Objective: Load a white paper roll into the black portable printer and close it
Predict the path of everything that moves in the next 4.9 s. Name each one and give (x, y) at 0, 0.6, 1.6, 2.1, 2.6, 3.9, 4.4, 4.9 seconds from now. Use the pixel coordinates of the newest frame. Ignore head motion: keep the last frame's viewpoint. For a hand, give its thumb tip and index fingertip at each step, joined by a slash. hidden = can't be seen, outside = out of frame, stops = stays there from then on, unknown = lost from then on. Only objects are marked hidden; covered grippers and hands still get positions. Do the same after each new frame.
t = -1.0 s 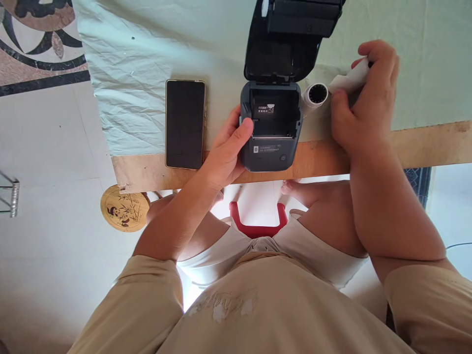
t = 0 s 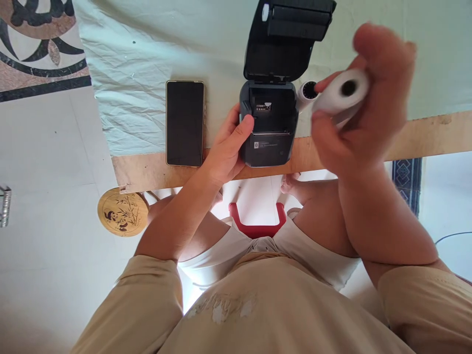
black portable printer: (268, 123) (267, 127) (265, 123) (264, 123) (276, 129) (263, 124) stops
white paper roll with narrow core: (341, 96) (281, 110) (265, 119) (265, 121) (277, 130) hidden hidden hidden
left hand: (252, 112)/(261, 103) (256, 117)/(263, 105) (263, 132)/(254, 113) (262, 128)/(254, 109) (272, 155)/(258, 93) (245, 118)/(256, 106) (250, 121)/(259, 107) (228, 106)/(253, 105)
right hand: (318, 116)/(356, 39) (288, 124)/(279, 113) (273, 141)/(275, 135) (274, 141)/(288, 118) (328, 94)/(331, 47) unknown

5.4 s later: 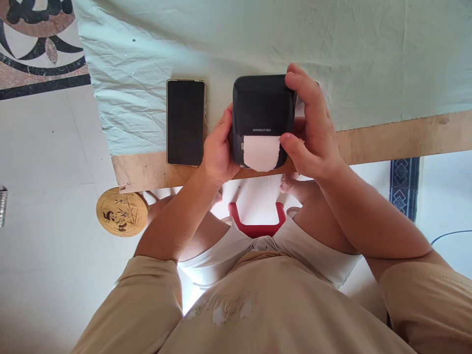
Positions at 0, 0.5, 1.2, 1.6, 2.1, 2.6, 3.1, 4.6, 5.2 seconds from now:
black portable printer: (263, 119) (262, 119) (274, 120) (271, 128) (273, 132) (272, 129) (273, 123) stops
white paper roll with narrow core: hidden hidden (272, 128) (273, 122) (280, 132) (428, 61) (388, 55) (367, 65) (367, 65)
left hand: (229, 104)/(253, 103) (236, 113)/(249, 111) (245, 110)/(264, 104) (247, 112)/(266, 103) (261, 121)/(269, 103) (249, 113)/(266, 107) (250, 108)/(267, 104) (246, 111)/(264, 107) (249, 112)/(265, 100)

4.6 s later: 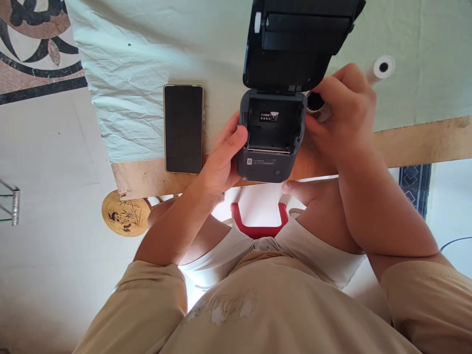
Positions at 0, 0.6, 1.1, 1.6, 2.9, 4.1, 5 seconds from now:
white paper roll with wide black core: (316, 104) (317, 101) (317, 96) (347, 86) (273, 127) (271, 130) (269, 148)
left hand: (245, 121)/(264, 117) (247, 123)/(265, 109) (247, 124)/(266, 113) (251, 122)/(264, 111) (256, 124)/(263, 114) (267, 150)/(252, 103) (265, 152)/(250, 107)
right hand: (303, 109)/(297, 89) (304, 114)/(301, 99) (299, 113)/(317, 67) (322, 114)/(332, 87) (281, 139)/(277, 142) (320, 111)/(344, 38) (293, 134)/(300, 87)

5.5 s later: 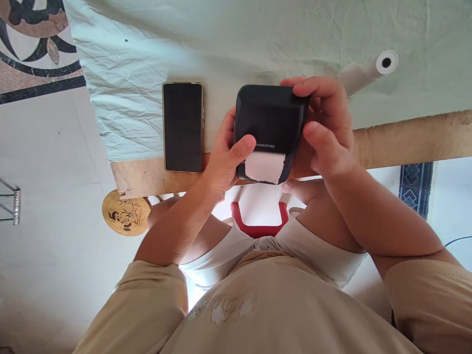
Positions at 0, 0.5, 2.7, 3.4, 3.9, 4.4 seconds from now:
white paper roll with wide black core: hidden hidden hidden (270, 119) (278, 124) (366, 88)
left hand: (252, 129)/(255, 108) (258, 130)/(256, 114) (234, 121)/(243, 126) (234, 113)/(262, 113) (253, 120)/(271, 108) (239, 113)/(263, 112)
right hand: (309, 132)/(299, 93) (290, 146)/(285, 85) (283, 150)/(286, 68) (342, 102)/(342, 112) (283, 131)/(277, 120) (366, 83)/(325, 75)

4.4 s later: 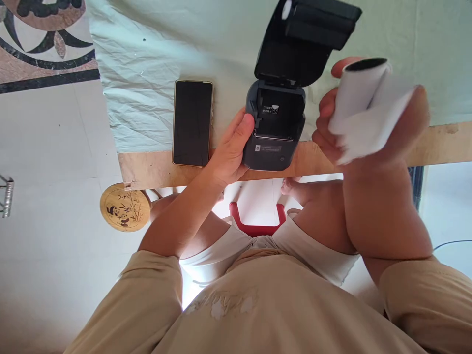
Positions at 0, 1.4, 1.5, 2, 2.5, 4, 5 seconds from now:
white paper roll with narrow core: (374, 78) (374, 78) (374, 78) (383, 68) (356, 90) (267, 121) (271, 123)
white paper roll with wide black core: (363, 93) (319, 98) stops
left hand: (249, 111)/(270, 111) (238, 105)/(266, 111) (238, 105)/(266, 111) (232, 106)/(268, 112) (258, 118)/(266, 111) (264, 141)/(253, 107) (267, 141)/(255, 111)
right hand: (364, 87)/(328, 80) (362, 101)/(393, 43) (361, 96)/(386, 49) (371, 87)/(415, 36) (315, 121)/(363, 32) (269, 142)/(279, 119) (274, 151)/(288, 109)

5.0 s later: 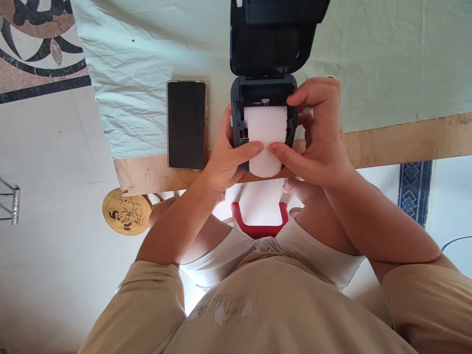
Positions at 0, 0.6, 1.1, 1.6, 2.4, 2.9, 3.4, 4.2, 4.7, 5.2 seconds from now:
black portable printer: (264, 122) (270, 120) (268, 122) (267, 123) (268, 124) (267, 123) (267, 123) (273, 127) (278, 134) (272, 128)
white paper roll with narrow core: (266, 122) (271, 135) hidden hidden hidden hidden hidden (277, 123) (283, 129) (448, 61)
left hand: (264, 141)/(250, 109) (267, 144)/(257, 119) (266, 145)/(253, 117) (238, 120)/(255, 107) (243, 122)/(252, 98) (228, 109)/(252, 107) (229, 107)/(256, 108) (247, 114)/(264, 107) (261, 121)/(271, 107) (247, 111)/(268, 117)
right hand: (273, 151)/(285, 106) (298, 129)/(303, 107) (287, 141)/(287, 124) (287, 140)/(302, 71) (283, 136)/(295, 73) (291, 140)/(302, 70) (283, 140)/(296, 72) (329, 107)/(343, 107) (287, 137)/(282, 128) (449, 61)/(396, 34)

